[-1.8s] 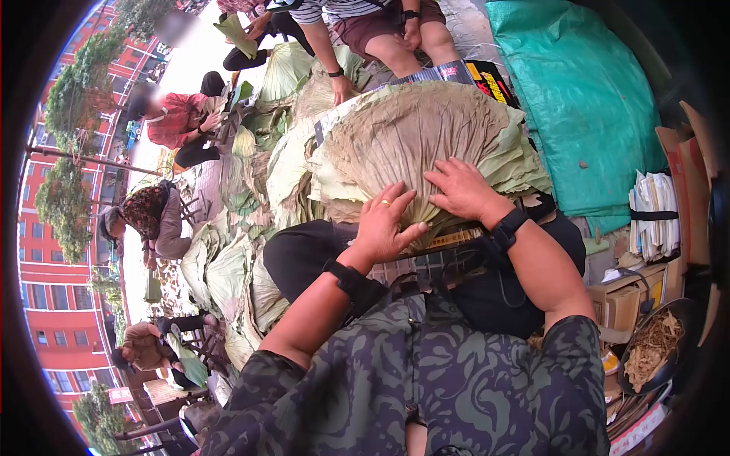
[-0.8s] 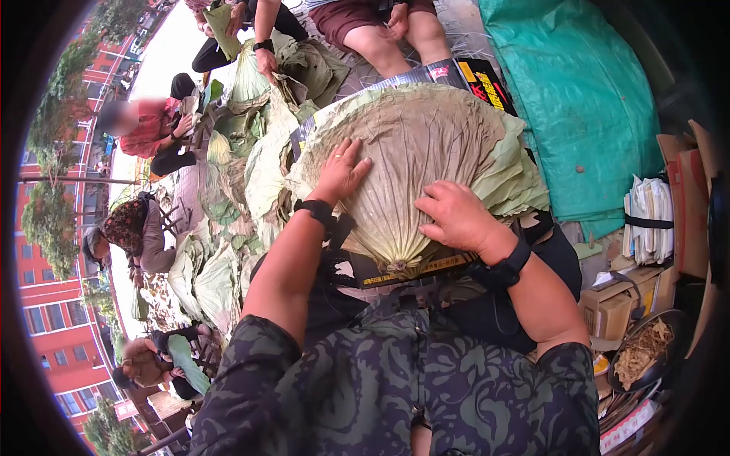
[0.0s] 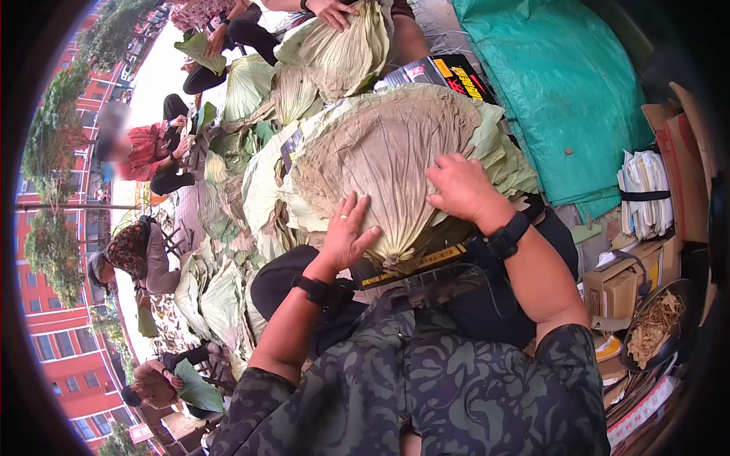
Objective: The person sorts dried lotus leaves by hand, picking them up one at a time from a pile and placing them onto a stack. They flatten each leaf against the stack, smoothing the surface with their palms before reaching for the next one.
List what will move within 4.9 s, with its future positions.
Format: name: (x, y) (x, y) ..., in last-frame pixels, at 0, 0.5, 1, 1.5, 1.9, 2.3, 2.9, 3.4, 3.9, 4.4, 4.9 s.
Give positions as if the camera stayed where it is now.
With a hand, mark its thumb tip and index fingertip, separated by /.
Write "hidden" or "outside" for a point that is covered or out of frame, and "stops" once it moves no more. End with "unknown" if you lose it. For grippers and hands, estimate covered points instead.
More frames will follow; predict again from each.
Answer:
pale beige-green dried lotus leaf: hidden hidden hidden hidden hidden hidden (316, 63) (316, 63) (316, 63) (338, 62) (314, 123)
left hand: (380, 231)/(366, 196) (402, 265)/(391, 218) stops
right hand: (433, 195)/(436, 181) (442, 182)/(444, 168) (444, 189)/(445, 173) (445, 190)/(446, 176) (443, 191)/(445, 177) (442, 192)/(445, 178) (440, 190)/(443, 177) (436, 182)/(442, 169) (434, 185)/(437, 170) (429, 181)/(432, 170) (428, 180)/(429, 165)

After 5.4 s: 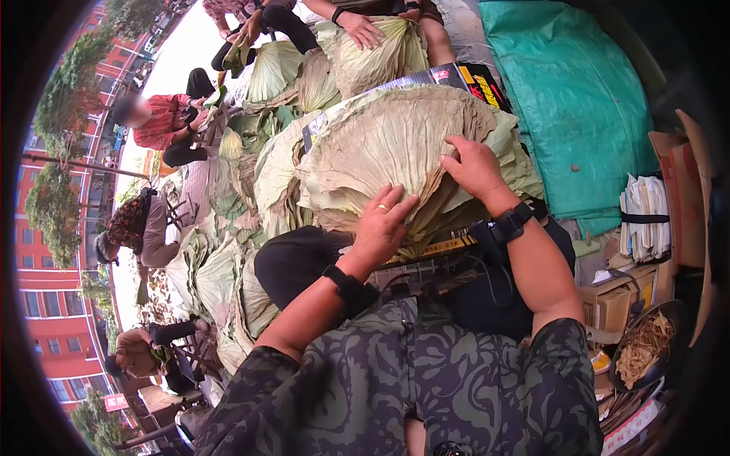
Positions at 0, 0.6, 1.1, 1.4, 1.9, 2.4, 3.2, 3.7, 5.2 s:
pale beige-green dried lotus leaf: (382, 148) (389, 164) (406, 123) (406, 123) (406, 123) (406, 123) (406, 123) hidden hidden
yellow-green dried lotus leaf: (370, 60) (370, 60) (370, 60) (370, 60) (370, 60) (370, 60) (375, 86) (404, 147) (401, 161)
left hand: (400, 226)/(415, 197) (393, 222)/(387, 197) (388, 206)/(378, 180) (388, 205)/(377, 179) (386, 193)/(368, 163) (347, 86)/(320, 98) (376, 165)/(381, 145) (403, 225)/(410, 208) (369, 197)/(362, 174)
right hand: (443, 156)/(449, 139) (430, 195)/(433, 182) (430, 195)/(434, 181) (430, 196)/(434, 183) (431, 196)/(435, 183) (433, 198)/(436, 183) (425, 160)/(429, 156) (452, 138)/(452, 133) (421, 198)/(415, 180)

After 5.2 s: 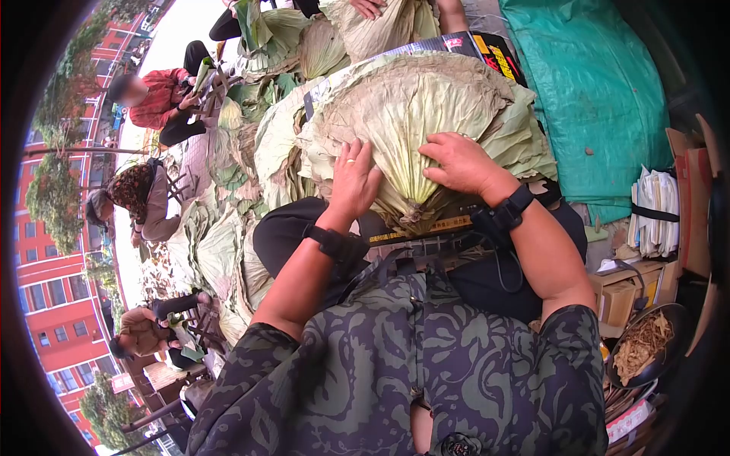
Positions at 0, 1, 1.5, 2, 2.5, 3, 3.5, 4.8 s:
yellow-green dried lotus leaf: (411, 131) (422, 115) (422, 115) (422, 115) (422, 115) (422, 115) hidden hidden
pale grey-green dried lotus leaf: (376, 30) (376, 30) (376, 30) (376, 30) (383, 26) (382, 22) (397, 111) (415, 119)
left hand: (375, 169)/(367, 144) (420, 185)/(406, 148) (419, 187)/(405, 149) (369, 115)/(341, 100) (355, 23)/(362, 31) (378, 89)/(387, 62) (390, 189)/(410, 157) (381, 147)/(362, 113)
right hand: (431, 172)/(425, 152) (432, 173)/(426, 150) (426, 177)/(428, 158) (432, 181)/(430, 158) (433, 177)/(435, 162) (451, 97)/(438, 102) (459, 111)/(460, 95) (422, 174)/(421, 153)

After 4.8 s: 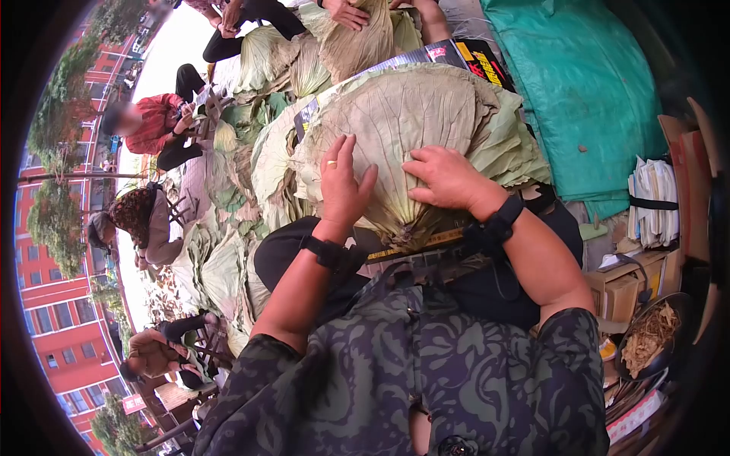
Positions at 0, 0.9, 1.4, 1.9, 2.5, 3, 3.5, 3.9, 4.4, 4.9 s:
tan wrinkled dried lotus leaf: (357, 46) (357, 46) (357, 46) (338, 40) (392, 119) (399, 136) stops
left hand: (370, 168)/(349, 135) (388, 179)/(372, 150) (352, 54)/(328, 73) (307, 66)/(308, 62) (392, 201)/(397, 179) (421, 230)/(419, 210) (374, 186)/(366, 161) (366, 175)/(356, 158) (368, 155)/(350, 143) (356, 62)/(350, 67)
right hand: (412, 192)/(410, 170) (433, 182)/(438, 166) (432, 183)/(436, 167) (432, 184)/(436, 168) (438, 133)/(446, 126) (462, 121)/(479, 91) (424, 188)/(426, 167) (420, 192)/(422, 171) (427, 179)/(432, 159) (429, 180)/(435, 164)

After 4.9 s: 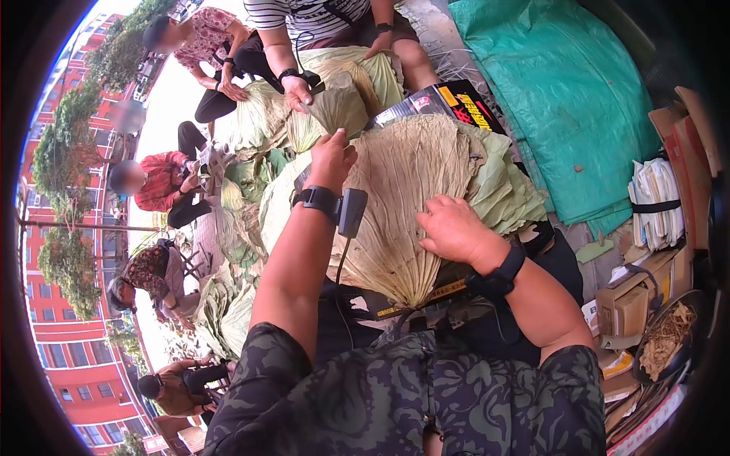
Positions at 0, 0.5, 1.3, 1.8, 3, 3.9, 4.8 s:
small pale dried lotus leaf: (333, 112) (309, 106) (380, 213) (379, 204) stops
large brown-mottled dried lotus leaf: (365, 87) (365, 87) (365, 87) (365, 87) (365, 87) (365, 87) (296, 105)
left hand: (343, 128)/(338, 131) (282, 138)/(279, 130) (407, 284)/(407, 264) (406, 272)/(393, 235) (365, 238)/(350, 220) (320, 123)/(312, 139) (274, 152)/(274, 138)
right hand: (424, 243)/(429, 225) (427, 243)/(429, 226) (425, 216)/(434, 209) (426, 245)/(432, 231) (422, 255)/(418, 234) stops

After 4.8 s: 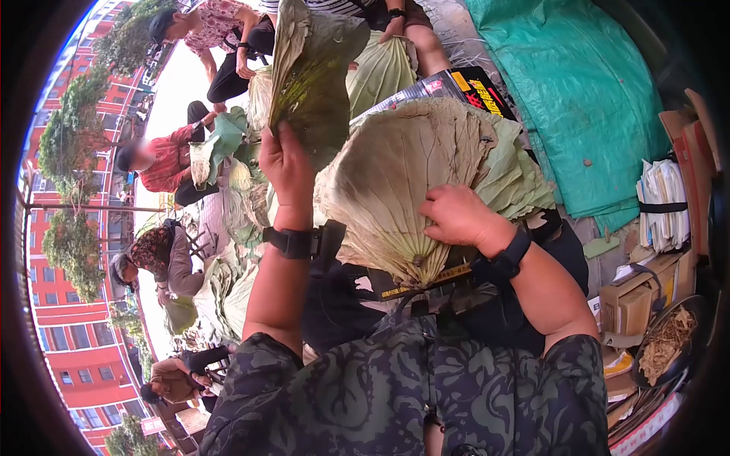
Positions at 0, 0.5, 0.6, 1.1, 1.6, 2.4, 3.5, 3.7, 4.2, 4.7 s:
large brown-mottled dried lotus leaf: (310, 78) (394, 172) (393, 172) (391, 175) (375, 187) (371, 194) (363, 190) stops
left hand: (286, 124)/(287, 111) (393, 254)/(397, 224) (397, 255)/(399, 226) (414, 261)/(405, 228) (411, 261)/(398, 230) (370, 260)/(363, 237) (361, 224)/(362, 211) (360, 227)/(360, 215) (341, 230)/(342, 215) (346, 230)/(344, 222)
right hand: (430, 230)/(431, 214) (434, 194)/(429, 175) (440, 179)/(434, 167) (463, 169)/(467, 155) (408, 212)/(410, 185) (395, 260)/(394, 226) (397, 261)/(396, 227) (398, 261)/(397, 227) (397, 260)/(394, 226) (293, 150)/(281, 110)

